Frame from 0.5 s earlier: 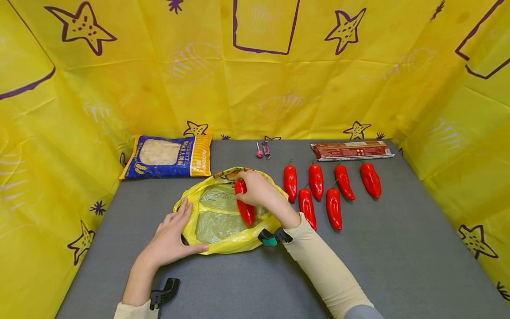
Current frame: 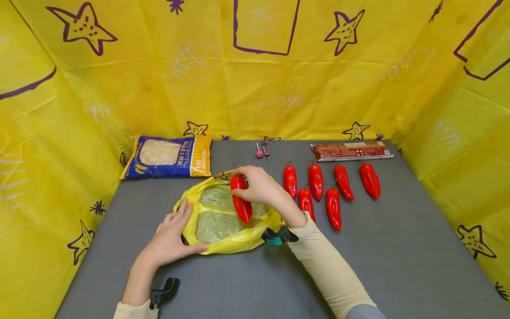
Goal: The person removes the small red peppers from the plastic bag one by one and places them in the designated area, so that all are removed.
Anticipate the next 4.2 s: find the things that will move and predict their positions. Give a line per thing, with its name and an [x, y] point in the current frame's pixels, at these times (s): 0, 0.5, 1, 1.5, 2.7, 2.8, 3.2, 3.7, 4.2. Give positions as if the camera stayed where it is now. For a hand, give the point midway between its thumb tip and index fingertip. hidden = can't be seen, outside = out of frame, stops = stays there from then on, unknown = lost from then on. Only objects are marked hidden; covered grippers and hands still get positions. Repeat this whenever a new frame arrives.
small red pepper: [241, 198] [247, 189] [259, 188] [291, 191] [363, 211] stops
right hand: [229, 185] [237, 173] [250, 173] [284, 175] [360, 195] stops

